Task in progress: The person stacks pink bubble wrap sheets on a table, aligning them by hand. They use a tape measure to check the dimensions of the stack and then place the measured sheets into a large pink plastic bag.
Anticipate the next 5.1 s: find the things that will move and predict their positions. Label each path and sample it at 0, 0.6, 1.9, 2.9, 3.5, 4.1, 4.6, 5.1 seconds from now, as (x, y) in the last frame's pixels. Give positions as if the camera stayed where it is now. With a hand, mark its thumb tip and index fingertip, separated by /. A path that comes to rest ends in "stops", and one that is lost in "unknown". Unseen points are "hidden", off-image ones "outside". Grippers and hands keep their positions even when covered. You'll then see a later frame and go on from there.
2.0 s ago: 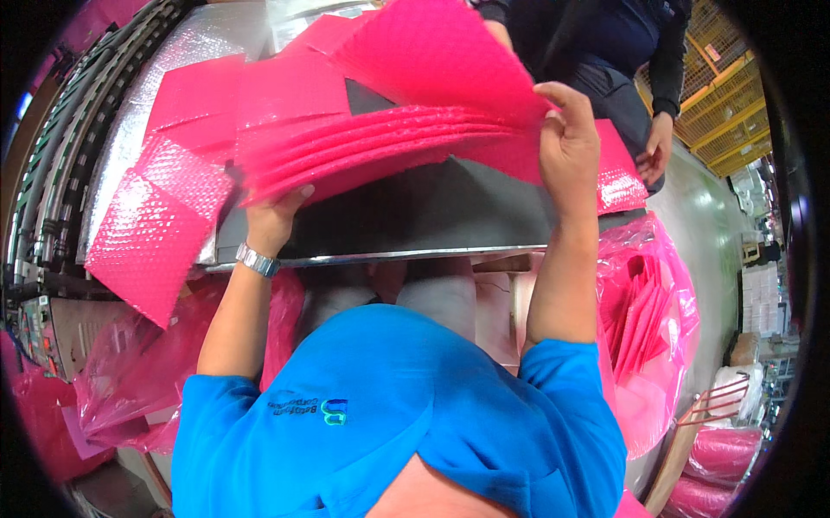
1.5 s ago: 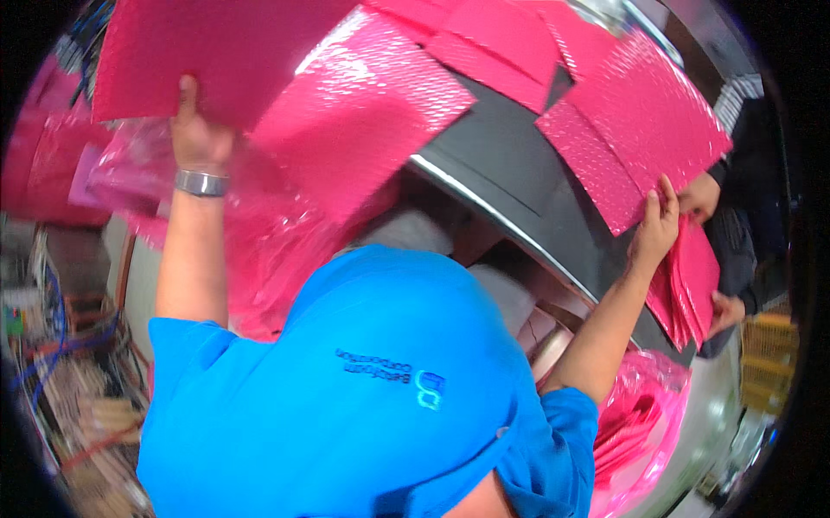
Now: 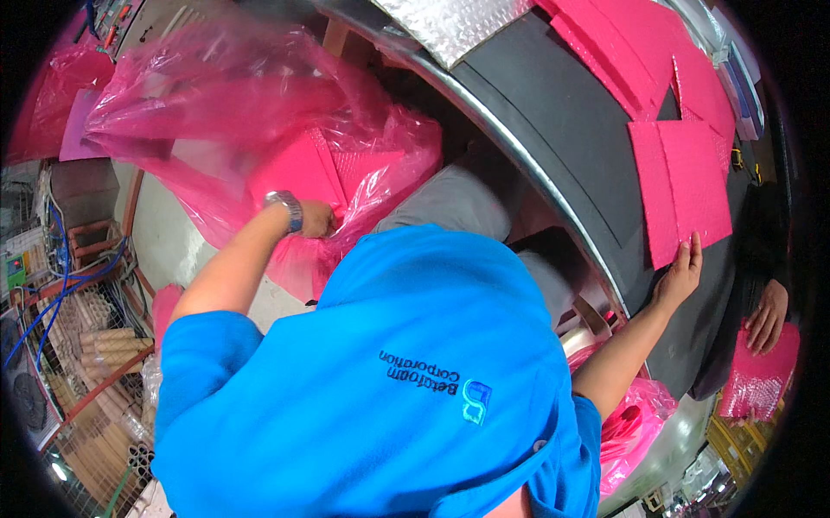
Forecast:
pair of pink bubble wrap sheets: (680, 189) (677, 194) (665, 413) (679, 411) hidden hidden hidden hidden
stack of pink bubble wrap sheets: (616, 49) (616, 49) (616, 49) (616, 49) (616, 49) (603, 34) (627, 80) (701, 106)
large pink plastic bag: (259, 142) (298, 127) (241, 93) stops
left hand: (334, 242)/(334, 237) (343, 197)/(364, 200) (481, 205)/(505, 180) (490, 221)/(510, 208) (532, 222)/(554, 199) outside (597, 32)/outside (634, 81)/(633, 28)
right hand: (686, 241)/(694, 230) (683, 245)/(691, 235) (641, 446)/(642, 449) (646, 460)/(647, 462) (680, 342)/(674, 332) (656, 92)/(653, 98) (640, 128)/(661, 120) (698, 188)/(723, 175)

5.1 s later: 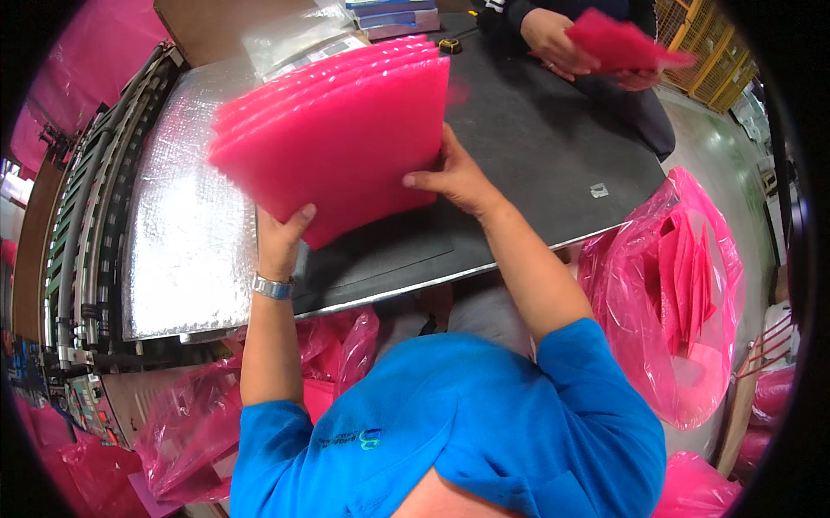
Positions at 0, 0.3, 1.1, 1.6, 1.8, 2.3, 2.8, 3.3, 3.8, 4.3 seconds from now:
stack of pink bubble wrap sheets: (340, 140) (383, 134) (398, 172) (407, 172) (396, 181) (374, 223) (378, 224) (377, 223) (370, 220) (362, 185)
yellow and black tape measure: (449, 45) (449, 45) (469, 83) (482, 109) (552, 158) (531, 191) (525, 179) (523, 182) (542, 187) (545, 196)
left hand: (309, 204)/(279, 169) (281, 159)/(262, 129) (333, 174)/(329, 160) (325, 176)/(323, 154) (315, 195)/(310, 166) (317, 257)/(304, 232) (315, 256)/(305, 229) (316, 255)/(306, 228) (311, 259)/(268, 226) (308, 266)/(287, 236)
right hand: (406, 170)/(415, 119) (426, 125)/(406, 89) (431, 52)/(445, 40) (477, 119)/(480, 93) (542, 158)/(543, 140) (547, 202)/(527, 188) (537, 189)/(520, 182) (537, 190)/(519, 182) (537, 204)/(530, 174) (440, 181)/(441, 145)

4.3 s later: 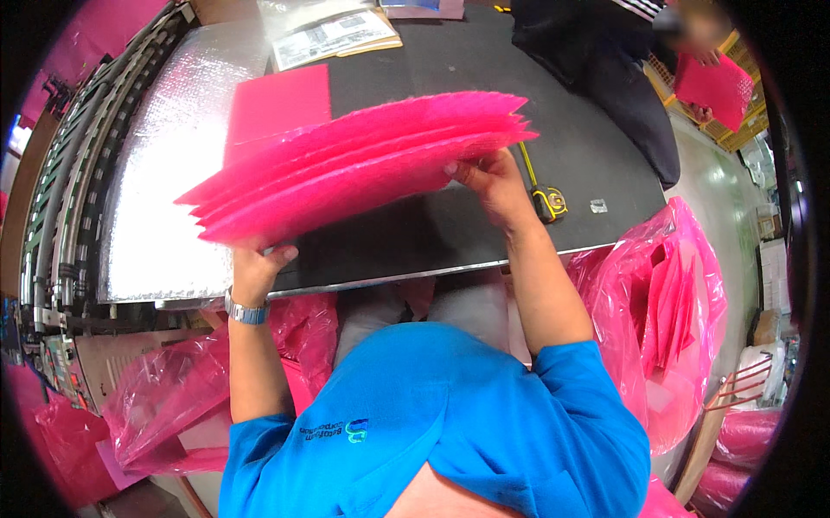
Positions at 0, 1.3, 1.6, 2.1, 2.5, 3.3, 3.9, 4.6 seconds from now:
stack of pink bubble wrap sheets: (361, 166) (351, 176) (353, 178) (350, 180) (370, 170) (379, 156) (350, 177) (664, 199)
left hand: (293, 244)/(275, 210) (326, 219)/(306, 191) (331, 218)/(307, 188) (332, 219)/(307, 190) (333, 218)/(308, 185) (322, 211)/(296, 187) (327, 217)/(300, 193) (195, 321)/(213, 310)
right hand: (442, 173)/(448, 136) (386, 114)/(402, 103) (401, 58)/(420, 76) (387, 106)/(412, 105) (366, 160)/(386, 138) (255, 223)/(262, 209) (420, 167)/(406, 121) (668, 237)/(658, 219)

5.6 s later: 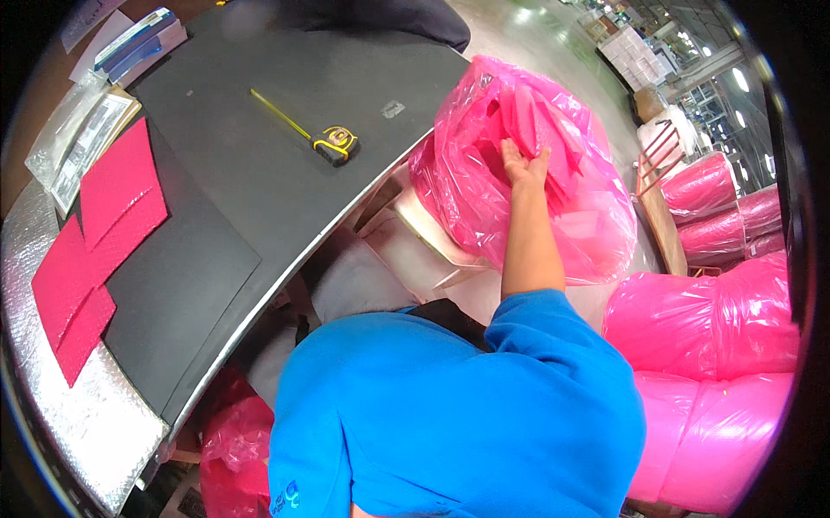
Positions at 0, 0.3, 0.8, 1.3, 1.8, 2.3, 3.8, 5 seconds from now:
thin stack of pink bubble wrap sheets: (122, 197) (122, 197) (122, 197) (122, 197) (122, 197) (125, 192) (127, 223) (168, 246)
large pink plastic bag: (236, 447) (236, 447) (236, 447) (274, 512) (257, 488) outside stops
pink bubble wrap sheet: hidden hidden (272, 511) (242, 466) (242, 466) (242, 466) hidden hidden
left hand: (221, 411)/(233, 404) (232, 434)/(244, 424) (301, 504)/(306, 499) (341, 470)/(346, 468) (275, 472)/(277, 478) (236, 450)/(212, 427) (127, 291)/(96, 282) (162, 318)/(133, 309)
right hand: (540, 142)/(516, 144) (338, 222)/(333, 227) (275, 413)/(247, 424) (275, 399)/(255, 393) (307, 366)/(272, 350) (154, 198)/(158, 159) (190, 213)/(171, 155) (125, 248)/(92, 205)

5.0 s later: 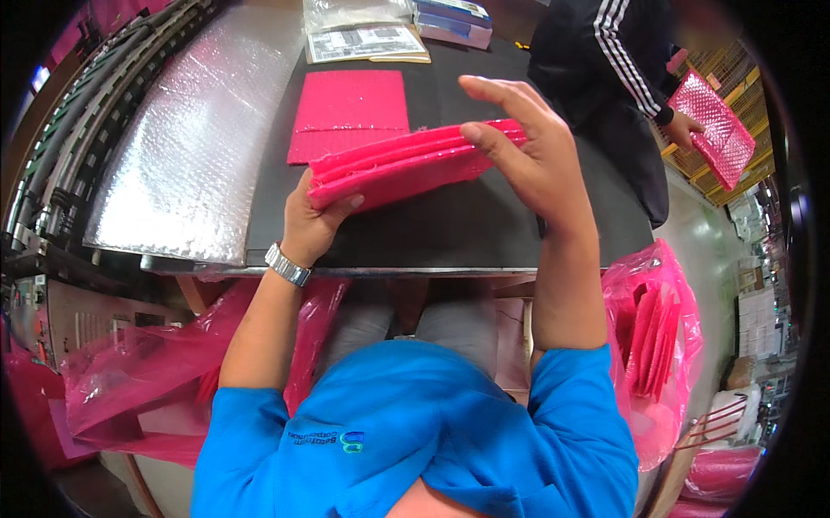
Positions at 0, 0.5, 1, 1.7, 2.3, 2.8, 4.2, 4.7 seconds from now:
thin stack of pink bubble wrap sheets: (415, 166) (422, 164) (433, 154) (421, 152) (409, 151) (403, 151) (394, 124) (381, 114)
left hand: (361, 197)/(346, 167) (366, 200)/(350, 171) (359, 193)/(341, 171) (357, 193)/(339, 170) (355, 191)/(338, 171) (358, 191)/(341, 170) (355, 170)/(337, 150) (340, 167)/(319, 151)
right hand: (467, 134)/(468, 88) (486, 76)/(480, 85) (568, 60)/(552, 80) (432, 130)/(438, 122) (459, 81)/(456, 95) (425, 32)/(420, 74) (368, 103)/(380, 110) (354, 143)/(358, 138)

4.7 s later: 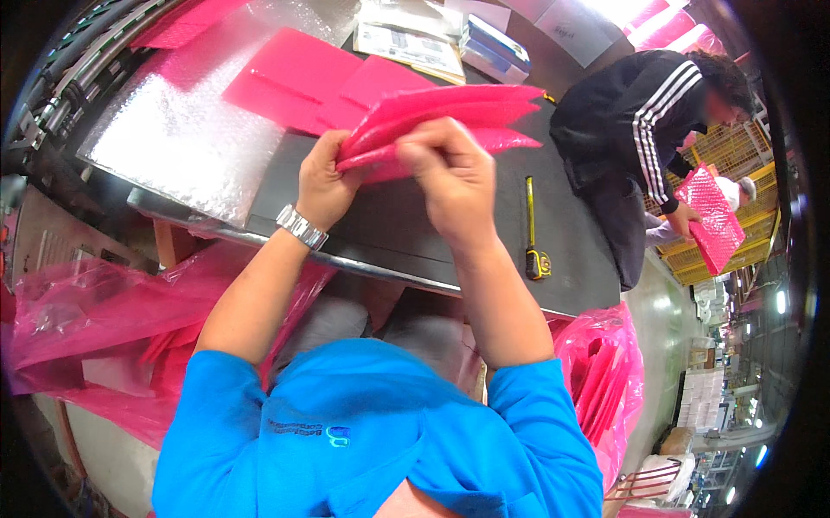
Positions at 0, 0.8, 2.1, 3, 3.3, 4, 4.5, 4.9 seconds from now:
thin stack of pink bubble wrap sheets: (434, 123) (390, 111) (422, 178) (418, 172) (413, 179) (406, 178) (407, 177) (400, 177)
left hand: (373, 159)/(358, 137) (332, 161)/(310, 148) (350, 198)/(339, 173) (354, 194)/(342, 164) (355, 198)/(337, 177) (352, 198)/(338, 172) (359, 200)/(346, 174) (359, 201)/(346, 176)
right hand: (419, 143)/(423, 140) (415, 191)/(421, 165) (548, 198)/(535, 203) (506, 142)/(509, 139) (490, 138)/(495, 143) (468, 140)/(468, 148) (482, 144)/(480, 146) (445, 154)/(447, 146)

